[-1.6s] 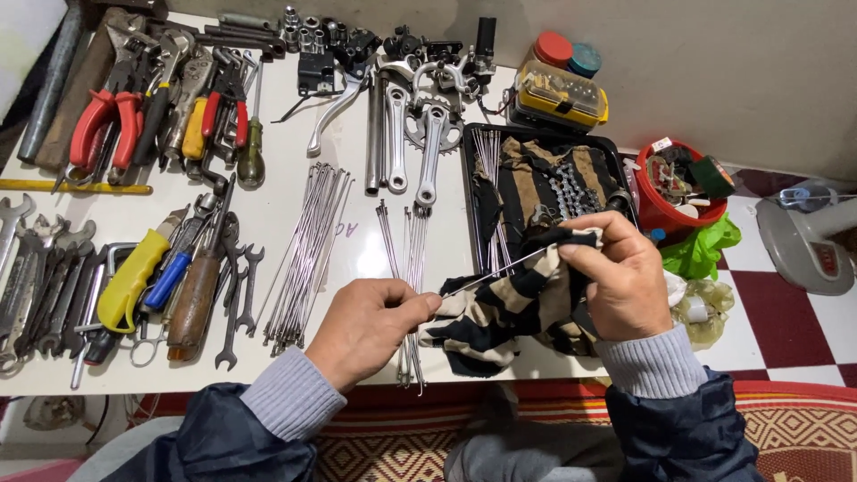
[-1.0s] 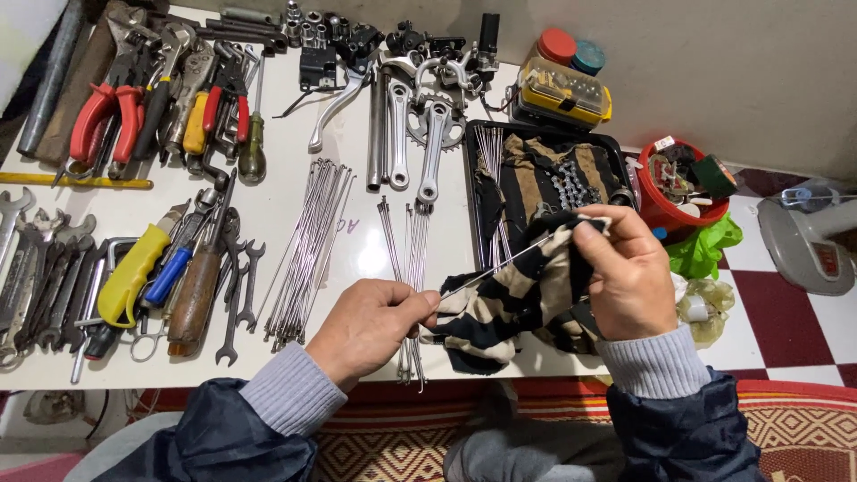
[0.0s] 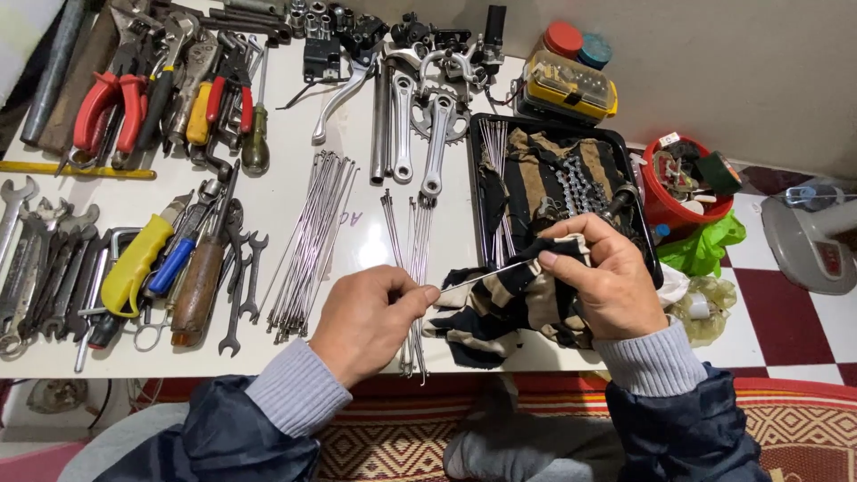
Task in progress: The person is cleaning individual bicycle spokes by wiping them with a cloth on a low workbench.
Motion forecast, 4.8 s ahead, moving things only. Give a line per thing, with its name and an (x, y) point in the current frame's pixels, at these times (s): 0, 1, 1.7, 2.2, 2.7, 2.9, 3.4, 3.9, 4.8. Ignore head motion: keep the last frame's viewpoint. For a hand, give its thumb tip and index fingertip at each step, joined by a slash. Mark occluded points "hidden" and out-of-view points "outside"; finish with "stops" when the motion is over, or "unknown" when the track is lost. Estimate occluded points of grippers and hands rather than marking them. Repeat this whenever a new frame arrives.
black and beige striped cloth: (516, 303) (516, 291) (512, 293) (512, 293) (512, 295) (508, 297) (518, 291) (491, 308) (520, 289)
thin steel bicycle spoke: (462, 284) (479, 295) (477, 292) (480, 295) (481, 300) (471, 313) (492, 314) (514, 241) (521, 261)
left hand: (425, 296)/(416, 313) (450, 315)/(448, 338) (455, 317)/(443, 329) (458, 320)/(441, 338) (466, 331)/(457, 337) (466, 324)/(465, 335) (467, 355)/(473, 355) (470, 312)/(479, 308) (473, 328)/(479, 329)
right hand: (533, 255)/(542, 230) (562, 242)/(549, 223) (568, 241)/(564, 222) (567, 242)/(561, 220) (551, 249)/(555, 235) (534, 254)/(525, 237) (577, 234)/(571, 221) (503, 268)/(500, 254) (575, 220)/(572, 204)

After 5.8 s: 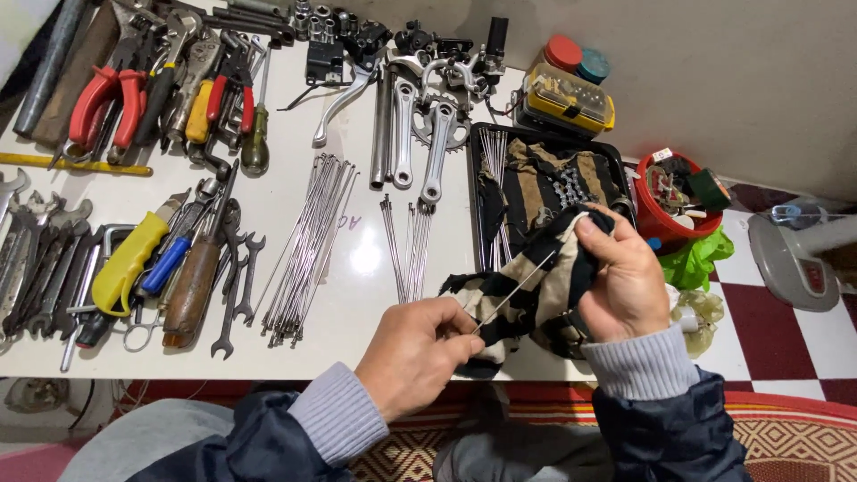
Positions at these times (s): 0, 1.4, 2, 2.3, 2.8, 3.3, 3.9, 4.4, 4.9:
black and beige striped cloth: (529, 292) (499, 319) (490, 274) (500, 298) (504, 303) (517, 301) (512, 297) (507, 298) (497, 304)
thin steel bicycle spoke: (516, 288) (486, 275) (494, 321) (478, 243) (511, 264) (516, 271) (508, 271) (500, 278) (505, 266)
left hand: (473, 348)/(469, 351) (481, 278)/(483, 326) (494, 343)/(496, 347) (454, 299)/(466, 293) (474, 316)/(488, 321) (484, 324)/(498, 324) (471, 313)/(482, 330) (467, 316)/(470, 333) (471, 310)/(473, 331)
right hand: (587, 227)/(585, 205) (491, 280)/(497, 266) (491, 287)/(492, 281) (546, 259)/(552, 237) (522, 265)/(523, 266) (533, 257)/(533, 259) (541, 242)/(537, 249) (544, 232)/(531, 228) (514, 258)/(499, 255)

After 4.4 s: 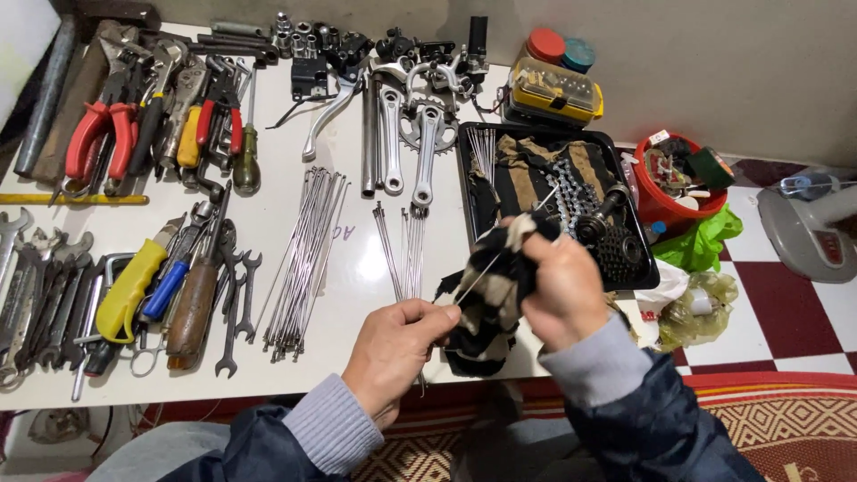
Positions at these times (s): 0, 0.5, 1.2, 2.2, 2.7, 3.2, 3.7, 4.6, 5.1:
black and beige striped cloth: (491, 295) (481, 301) (504, 290) (498, 303) (501, 294) (488, 290) (498, 285) (516, 286) (515, 288)
thin steel bicycle spoke: (482, 274) (486, 262) (486, 279) (490, 277) (462, 294) (331, 299) hidden hidden hidden
left hand: (452, 316)/(456, 332) (455, 309)/(458, 330) (456, 316)/(461, 329) (456, 319)/(469, 319) (435, 335)/(445, 323) (385, 336)/(391, 321) (289, 276)/(276, 267) (338, 291)/(322, 283) (388, 332)/(368, 337)
right hand: (522, 225)/(509, 222) (493, 254)/(480, 252) (565, 207)/(552, 204) (514, 258)/(504, 250) (530, 227)/(535, 208) (536, 197)/(533, 200) (549, 183)/(553, 180) (573, 188)/(576, 187) (576, 193)/(580, 199)

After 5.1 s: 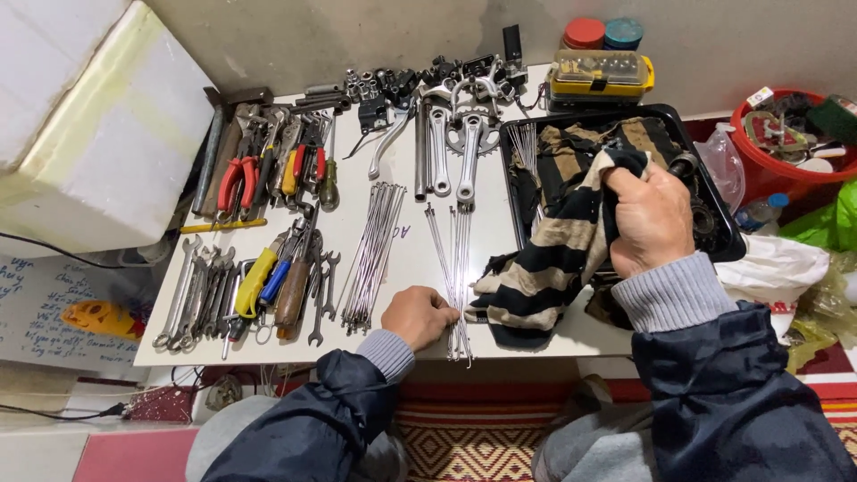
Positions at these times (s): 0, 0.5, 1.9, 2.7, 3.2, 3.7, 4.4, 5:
black and beige striped cloth: (552, 257) (549, 258) (565, 245) (565, 249) (537, 262) (577, 238) (575, 240) (574, 246)
thin steel bicycle spoke: hidden hidden (536, 270) (548, 251) (550, 200) (548, 267) (552, 279) (550, 279)
left hand: (458, 314)/(443, 320) (450, 320)/(449, 317) (511, 314)/(515, 313) (512, 308)/(512, 306) (506, 284)/(515, 279) (511, 309)/(525, 312) (514, 324)/(528, 330) (517, 335)/(512, 332)
right hand: (600, 159)/(604, 163) (597, 165)/(601, 162) (619, 176)/(610, 166) (614, 191)/(603, 183) (547, 254)/(525, 238) (645, 176)/(641, 161) (649, 177)/(639, 163) (643, 188)/(638, 172)

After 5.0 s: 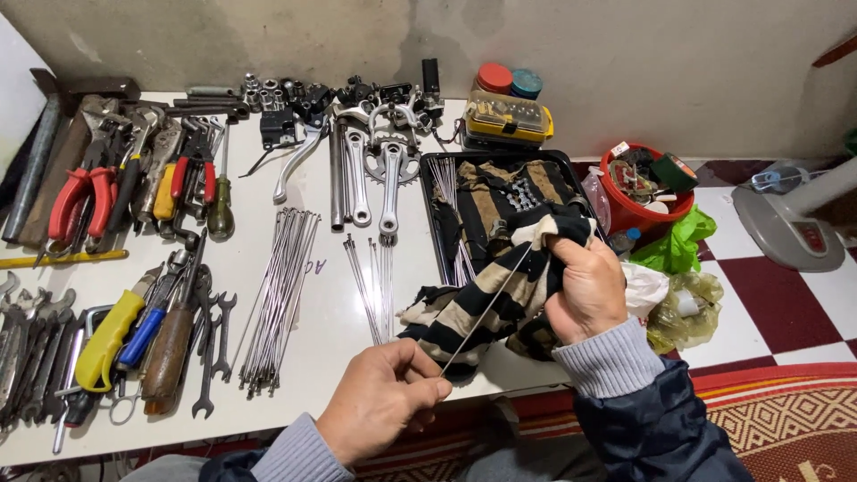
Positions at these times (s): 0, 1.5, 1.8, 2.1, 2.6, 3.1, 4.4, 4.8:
thin steel bicycle spoke: (474, 328) (464, 333) (460, 331) (457, 331) (455, 331) (466, 336) stops
left hand: (443, 391)/(438, 389) (443, 365)/(450, 372) (441, 369)/(433, 373) (443, 373)/(432, 373) (444, 366)/(445, 369) (449, 376)/(451, 380) (454, 390)/(444, 383) (451, 380)/(456, 387)
right hand: (554, 239)/(549, 224) (558, 234)/(541, 222) (553, 248)/(545, 219) (548, 250)/(541, 223) (539, 249)/(543, 224) (535, 261)/(520, 240) (554, 236)/(545, 230) (556, 238)/(548, 231)

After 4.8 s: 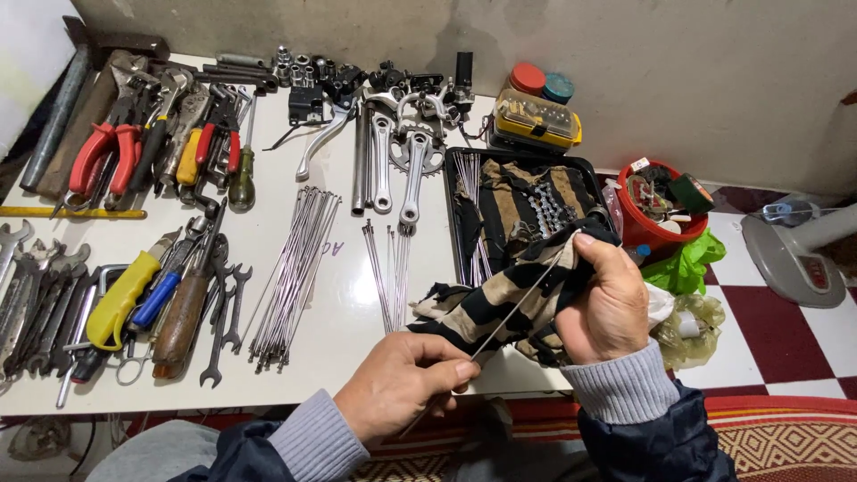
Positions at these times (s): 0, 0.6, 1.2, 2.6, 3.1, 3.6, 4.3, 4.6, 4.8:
black and beige striped cloth: (509, 295) (508, 296) (504, 295) (480, 305) (499, 292) (503, 296) (508, 292) (474, 311) (475, 314)
thin steel bicycle spoke: (493, 335) (484, 330) (480, 329) (463, 323) (476, 330) (498, 307) (510, 283) (495, 248) (516, 239)
left hand: (469, 372)/(472, 380) (462, 372)/(450, 371) (459, 371)/(453, 370) (459, 355)/(456, 356) (466, 362)/(473, 362) (456, 370)/(464, 362) (462, 359)/(460, 358) (455, 342)/(454, 340) (447, 323)/(448, 315)
right hand: (588, 243)/(581, 236) (584, 243)/(579, 240) (580, 243)/(573, 240) (494, 275)/(496, 273) (547, 232)/(544, 238) (555, 241)/(553, 237) (561, 228)/(557, 228) (475, 297)/(475, 295) (478, 297)/(478, 283)

